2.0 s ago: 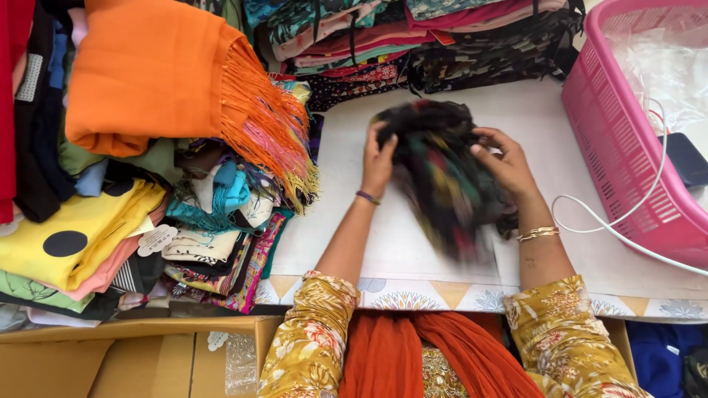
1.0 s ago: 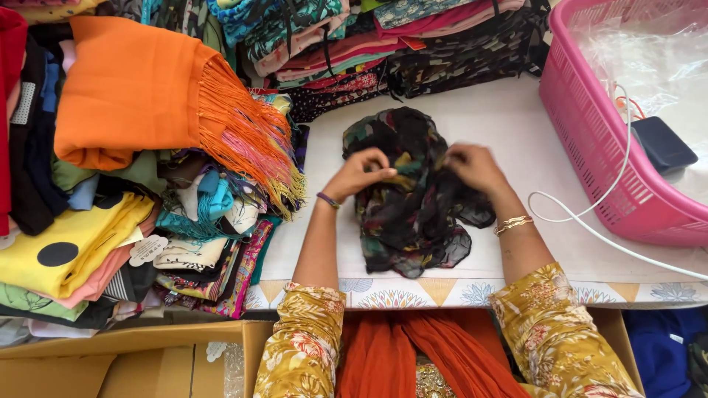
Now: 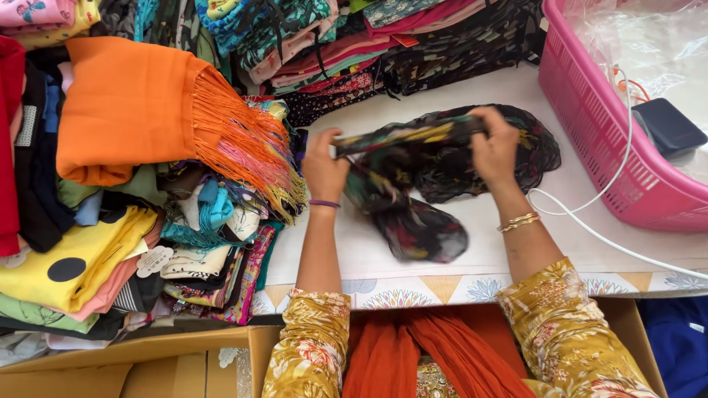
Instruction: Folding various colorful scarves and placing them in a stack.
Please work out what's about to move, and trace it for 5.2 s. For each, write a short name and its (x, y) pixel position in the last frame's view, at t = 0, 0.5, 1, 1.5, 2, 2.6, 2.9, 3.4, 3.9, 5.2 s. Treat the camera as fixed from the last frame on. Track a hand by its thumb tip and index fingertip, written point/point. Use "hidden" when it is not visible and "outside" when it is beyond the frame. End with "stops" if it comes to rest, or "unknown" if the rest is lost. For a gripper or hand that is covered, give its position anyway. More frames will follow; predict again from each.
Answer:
black floral sheer scarf: (426, 164) (446, 153) (432, 158) (436, 160) (438, 161) (430, 162) (427, 163) (435, 164) (432, 163) (407, 161)
left hand: (339, 154)/(337, 131) (341, 170)/(346, 165) (339, 144)/(330, 123) (373, 182)/(357, 172) (385, 167)/(380, 165) (332, 135)/(336, 133) (325, 135)/(331, 133) (366, 168)/(376, 159) (338, 146)/(344, 132) (300, 134)/(304, 123)
right hand: (475, 127)/(469, 117) (576, 94)/(568, 95) (523, 116)/(530, 113) (551, 117)/(556, 114) (552, 115)/(556, 108) (531, 112)/(536, 107) (527, 114)/(530, 109) (540, 111)/(543, 106) (539, 112)/(542, 107) (492, 133)/(481, 112)

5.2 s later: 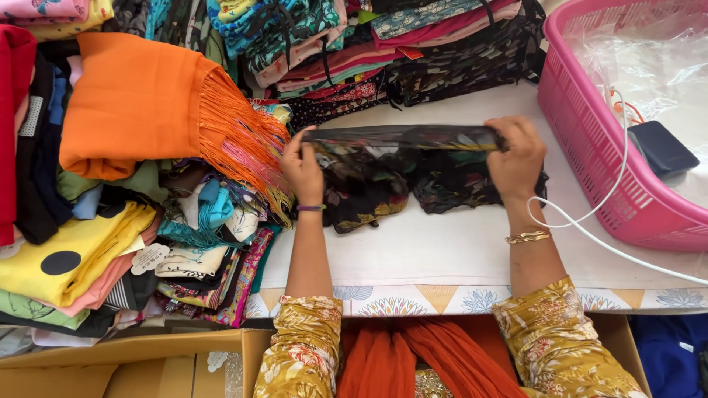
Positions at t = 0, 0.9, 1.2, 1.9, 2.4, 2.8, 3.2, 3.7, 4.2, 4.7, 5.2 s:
black floral sheer scarf: (412, 168) (404, 171) (400, 174) (409, 179) (408, 179) (408, 177) (433, 161) (427, 161) (428, 163) (358, 192) (427, 113)
left hand: (307, 136)/(311, 126) (372, 154)/(378, 144) (324, 140)/(324, 129) (401, 222)/(415, 215) (315, 136)/(310, 132) (401, 219)/(400, 215) (315, 131)/(313, 136) (415, 172)/(420, 160) (409, 172)/(424, 161) (121, 216)/(123, 202) (117, 211)/(119, 204)
right hand: (497, 145)/(487, 124) (436, 162)/(439, 155) (460, 148)/(460, 142) (467, 191)/(466, 191) (543, 115)/(539, 111) (413, 217)/(401, 203) (538, 119)/(552, 113) (430, 168)/(426, 146) (436, 168)/(439, 166) (421, 201)/(414, 183) (506, 95)/(515, 67)

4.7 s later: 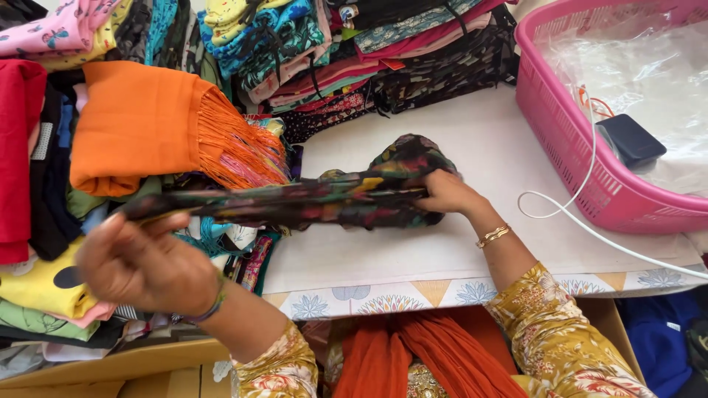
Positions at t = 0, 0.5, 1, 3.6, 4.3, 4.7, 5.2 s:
black floral sheer scarf: (348, 196) (409, 117) (323, 187) (405, 126) (419, 135) (361, 85) (410, 90)
left hand: (119, 225)/(121, 211) (115, 219)/(117, 213) (37, 218)/(42, 205) (111, 87)/(115, 92) (337, 108)/(352, 108) (312, 73)/(327, 78) (275, 80)/(255, 39)
right hand: (412, 203)/(406, 186) (488, 97)/(495, 70) (444, 171)/(443, 123) (678, 57)/(675, 22) (471, 144)/(478, 121) (403, 91)/(398, 64) outside

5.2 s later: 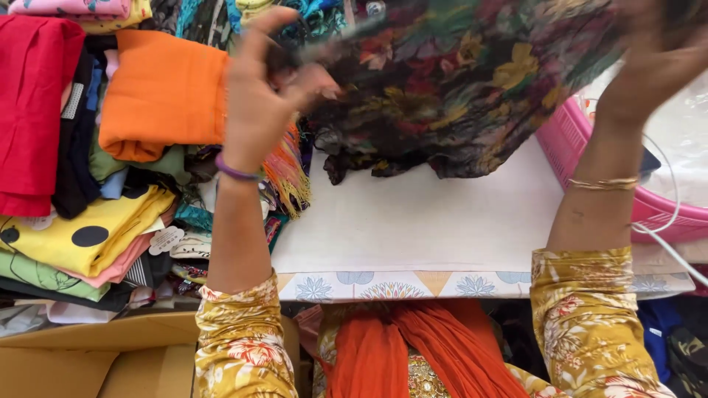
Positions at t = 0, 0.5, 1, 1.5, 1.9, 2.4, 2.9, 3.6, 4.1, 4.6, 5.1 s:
black floral sheer scarf: (437, 88) (413, 67) (412, 183) (393, 174) (401, 189) (434, 178) (436, 178) (408, 166) (389, 120) (399, 112) (415, 94)
right hand: (614, 7)/(623, 2) (634, 31)/(663, 16) (619, 204)/(603, 210) (490, 130)/(477, 137) (477, 172)/(472, 159) (510, 157)/(511, 147) (519, 157)/(524, 149) (488, 183)/(482, 164) (506, 130)/(495, 110) (514, 91)/(501, 80) (543, 66)/(580, 13)

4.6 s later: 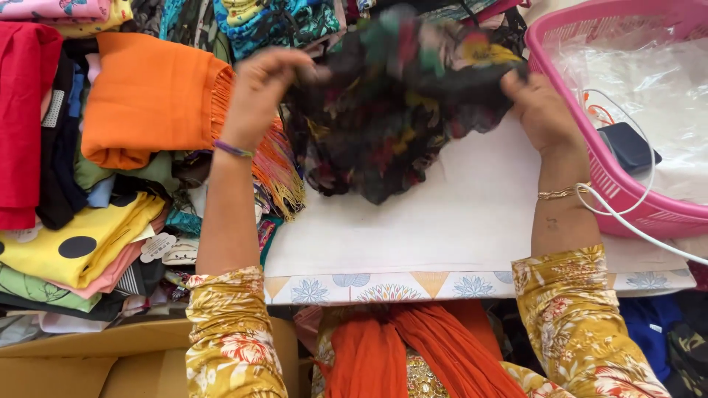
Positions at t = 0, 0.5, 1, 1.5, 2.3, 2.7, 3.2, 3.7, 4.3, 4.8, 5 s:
black floral sheer scarf: (393, 102) (408, 82) (408, 121) (405, 69) (413, 105) (412, 110) (416, 200) (415, 166) (415, 161) (403, 159) (409, 157)
left hand: (299, 72)/(312, 60) (241, 10)/(258, 7) (262, 98)/(278, 80) (205, 25)/outside (276, 83)/(279, 74) (261, 175)/(270, 164) (303, 260)/(316, 250) (314, 127)/(311, 121) (420, 219)/(413, 170) (395, 201)/(416, 196) (393, 179)/(392, 175)
right hand: (511, 77)/(498, 65) (541, 50)/outside (593, 109)/(598, 60) (663, 28)/(666, 23) (600, 54)/(604, 30) (613, 118)/(608, 114) (584, 227)/(567, 215) (499, 104)/(500, 96) (462, 219)/(438, 185) (485, 161)/(477, 148) (458, 174)/(451, 165)

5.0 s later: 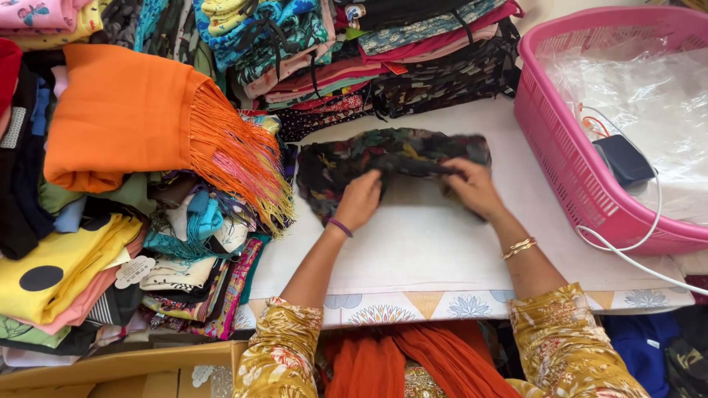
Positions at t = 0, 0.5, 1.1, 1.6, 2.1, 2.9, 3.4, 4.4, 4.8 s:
black floral sheer scarf: (396, 164) (399, 227) (420, 163) (415, 181) (405, 177) (413, 183) (406, 179) (417, 210) (409, 207)
left hand: (380, 185)/(379, 182) (385, 219)/(398, 184) (360, 201)/(371, 188) (363, 184)/(359, 160) (384, 185)/(387, 149) (400, 198)/(393, 166) (386, 202)/(423, 188) (414, 222)/(408, 174) (401, 229)/(399, 174)
right hand: (443, 180)/(436, 171) (430, 236)/(424, 200) (485, 171)/(478, 160) (469, 181)/(457, 173) (409, 190)/(404, 165) (429, 193)/(442, 161) (456, 194)/(438, 170) (414, 228)/(422, 164) (437, 214)/(422, 170)

